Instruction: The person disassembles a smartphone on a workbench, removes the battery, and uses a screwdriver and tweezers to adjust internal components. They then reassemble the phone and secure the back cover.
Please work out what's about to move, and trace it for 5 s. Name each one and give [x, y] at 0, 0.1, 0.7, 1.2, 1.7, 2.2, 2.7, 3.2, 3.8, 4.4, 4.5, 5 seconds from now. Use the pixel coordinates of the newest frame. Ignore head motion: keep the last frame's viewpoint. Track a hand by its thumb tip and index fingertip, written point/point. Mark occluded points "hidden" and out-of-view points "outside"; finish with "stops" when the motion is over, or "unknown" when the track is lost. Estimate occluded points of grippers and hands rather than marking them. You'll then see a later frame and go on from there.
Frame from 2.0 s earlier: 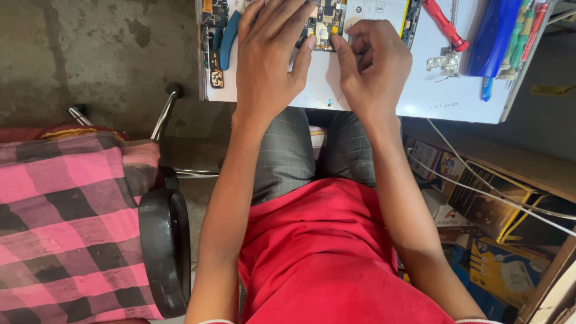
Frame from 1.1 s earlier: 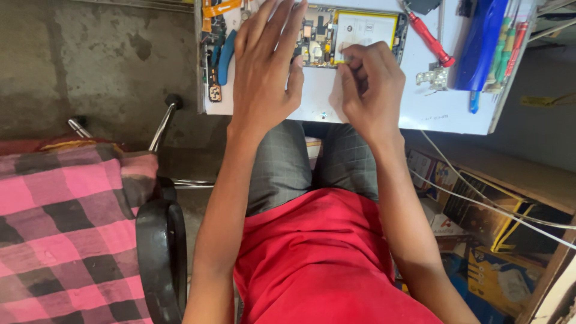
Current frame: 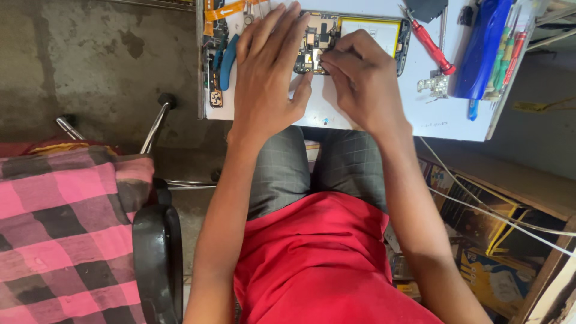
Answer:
right hand: [329, 65]/[325, 56] [328, 62]/[325, 54] [329, 68]/[325, 60] [326, 73]/[327, 60] [328, 69]/[331, 61] [326, 71]/[328, 61] [328, 71]/[330, 65] [326, 72]/[327, 63] [327, 70]/[331, 66] [327, 65]/[330, 61] stops

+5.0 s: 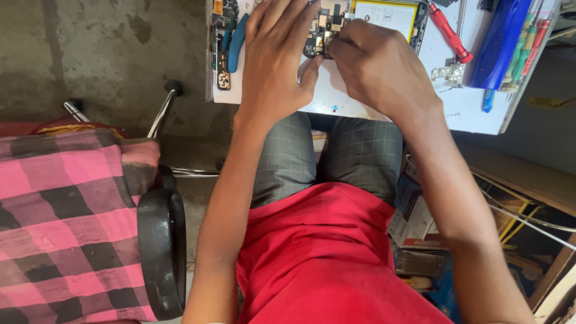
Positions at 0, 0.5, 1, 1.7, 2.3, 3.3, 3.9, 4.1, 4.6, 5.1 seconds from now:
right hand: [342, 62]/[337, 48] [344, 54]/[339, 42] [354, 47]/[351, 41] [340, 72]/[335, 57] [341, 71]/[334, 55] [339, 69]/[337, 56] [339, 59]/[343, 54] [339, 58]/[344, 55] [339, 69]/[338, 47] [343, 70]/[334, 53]

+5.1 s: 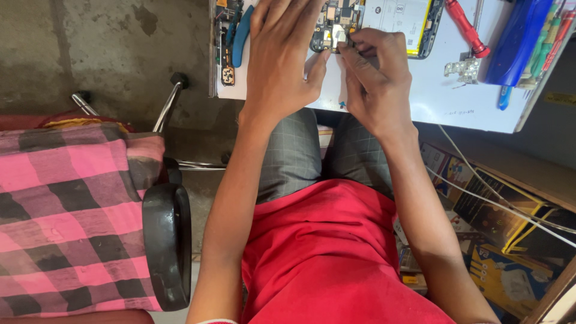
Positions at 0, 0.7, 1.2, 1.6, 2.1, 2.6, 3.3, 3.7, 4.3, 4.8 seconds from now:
silver metal tweezers: hidden hidden hidden hidden hidden hidden [274, 3] [274, 3] outside outside
left hand: [323, 53]/outside [324, 54]/outside [324, 53]/outside [324, 53]/outside [324, 54]/outside [323, 53]/outside [285, 49]/[272, 41] [285, 36]/[267, 14] [269, 25]/[261, 28] [255, 19]/[249, 26]
right hand: [351, 62]/[341, 45] [347, 62]/[341, 46] [346, 60]/[345, 47] [346, 60]/[348, 50] [348, 62]/[350, 52] [430, 57]/[433, 62] [408, 71]/[415, 70] [402, 71]/[408, 69] [400, 68]/[406, 66] [415, 66]/[419, 67]

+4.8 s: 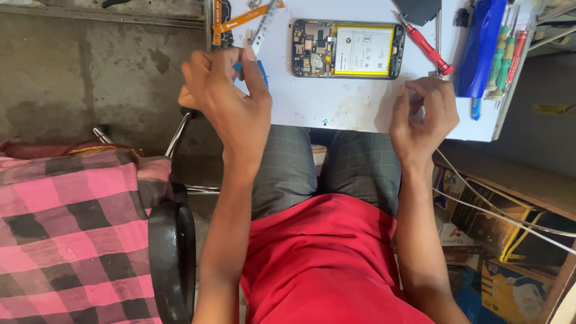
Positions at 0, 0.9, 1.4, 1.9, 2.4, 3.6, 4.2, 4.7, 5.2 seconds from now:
silver metal tweezers: [263, 29] [318, 77] [376, 95] [401, 85] [393, 84] [387, 85] [382, 77] [383, 73] [384, 71]
left hand: [252, 55]/[247, 62] [296, 110]/[291, 113] [335, 109]/[322, 110] [323, 91]/[307, 25] [324, 92]/[304, 28] [316, 89]/[309, 17] [319, 91]/[311, 19] stops
right hand: [403, 88]/[406, 87] [343, 79]/[348, 62] [364, 89]/[374, 66] [383, 81]/[389, 75] [381, 80]/[388, 75] [377, 82]/[385, 78] [375, 72]/[379, 72] [377, 66]/[375, 69] [377, 63]/[376, 67]

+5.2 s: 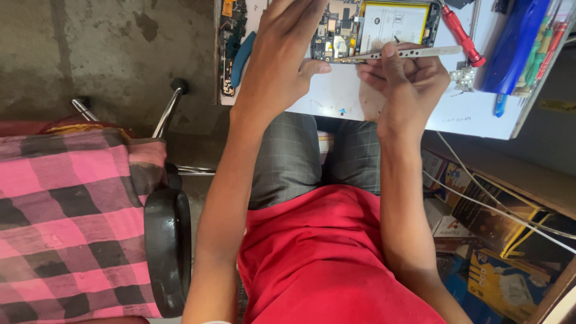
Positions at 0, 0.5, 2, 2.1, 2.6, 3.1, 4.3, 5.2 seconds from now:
silver metal tweezers: [400, 54] [402, 51] [404, 68] [407, 69] [429, 72] [402, 57] outside outside
red precision screwdriver: [461, 34] [461, 34] [461, 34] [461, 34] [461, 34] [461, 34] [457, 22] [523, 9]
left hand: [327, 68]/outside [326, 68]/outside [325, 70]/outside [324, 70]/outside [320, 69]/[322, 3] [323, 68]/outside [327, 71]/outside [340, 72]/[326, 5]
right hand: [390, 44]/[388, 48] [390, 42]/[388, 47] [384, 65]/[397, 59] [390, 66]/[402, 60] [418, 68]/[422, 56] [391, 70]/[404, 44] [427, 28]/[430, 8] [513, 7]/outside

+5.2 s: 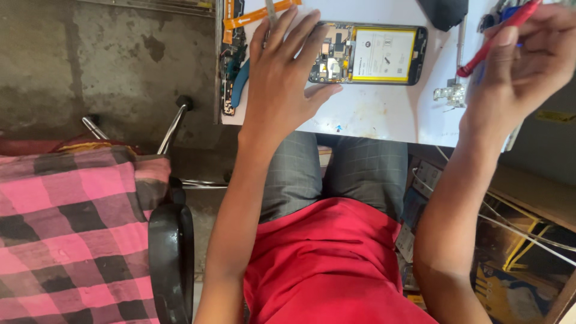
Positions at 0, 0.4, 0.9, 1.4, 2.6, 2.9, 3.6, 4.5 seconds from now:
red precision screwdriver: [502, 36] [496, 33] [458, 38] [434, 18] [451, 27] [453, 31] [459, 43] [423, 27]
left hand: [338, 90]/[323, 30] [339, 88]/[325, 31] [339, 90]/[325, 31] [340, 92]/[325, 30] [341, 94]/[324, 25] [339, 94]/[329, 28] [338, 95]/[333, 39] [337, 92]/[351, 48]
right hand: [499, 29]/[523, 18] [496, 42]/[485, 20] [442, 36]/[437, 36] [414, 25]/[485, 6] [442, 22]/[500, 14] [450, 26]/[504, 18] [455, 41]/[518, 30] [398, 27]/[469, 15]

